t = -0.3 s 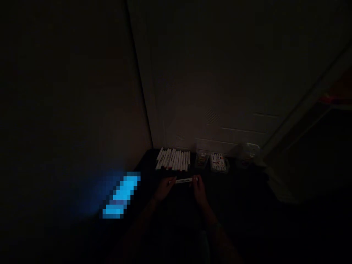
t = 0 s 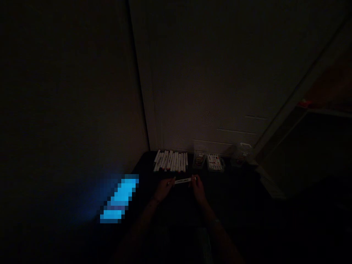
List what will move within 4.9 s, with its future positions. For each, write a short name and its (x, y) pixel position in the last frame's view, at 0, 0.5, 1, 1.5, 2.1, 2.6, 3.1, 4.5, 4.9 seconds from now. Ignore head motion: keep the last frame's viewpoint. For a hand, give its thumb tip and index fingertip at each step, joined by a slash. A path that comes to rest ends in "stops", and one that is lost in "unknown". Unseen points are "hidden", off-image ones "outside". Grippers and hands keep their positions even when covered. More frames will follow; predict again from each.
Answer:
left hand: (175, 179)/(176, 184) (177, 179)/(178, 180) (176, 179)/(179, 178) (174, 178)/(176, 177) (172, 177)/(175, 176) (174, 179)/(175, 178) stops

